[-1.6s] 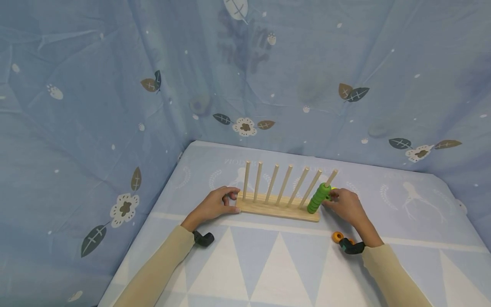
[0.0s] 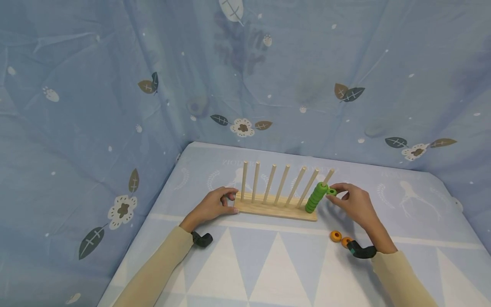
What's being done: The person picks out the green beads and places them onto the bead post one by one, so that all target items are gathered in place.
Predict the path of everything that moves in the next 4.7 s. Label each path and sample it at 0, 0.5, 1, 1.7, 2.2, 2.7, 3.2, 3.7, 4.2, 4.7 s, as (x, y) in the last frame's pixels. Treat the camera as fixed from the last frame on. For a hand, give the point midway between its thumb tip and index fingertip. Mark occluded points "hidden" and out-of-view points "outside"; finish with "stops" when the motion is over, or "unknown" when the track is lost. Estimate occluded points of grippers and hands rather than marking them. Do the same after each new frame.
green wooden bead: (331, 192) (335, 189) (337, 187) (338, 184) (339, 182) (340, 180) (340, 177) (341, 175) (341, 173) (341, 171)
right hand: (328, 194) (331, 190) (333, 187) (335, 185) (336, 182) (337, 180) (337, 178) (337, 175) (337, 173) (337, 171)

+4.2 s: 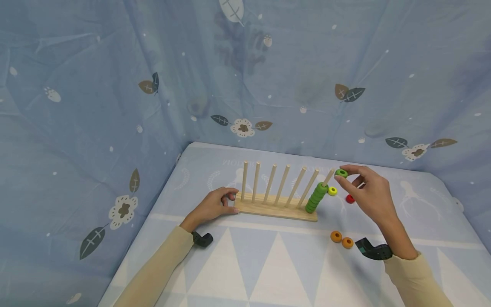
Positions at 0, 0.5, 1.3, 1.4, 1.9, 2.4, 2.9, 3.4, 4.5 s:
green wooden bead: (341, 173) (342, 171) (343, 167) (343, 167) (340, 167) (337, 168) (335, 168) (335, 168) (325, 183)

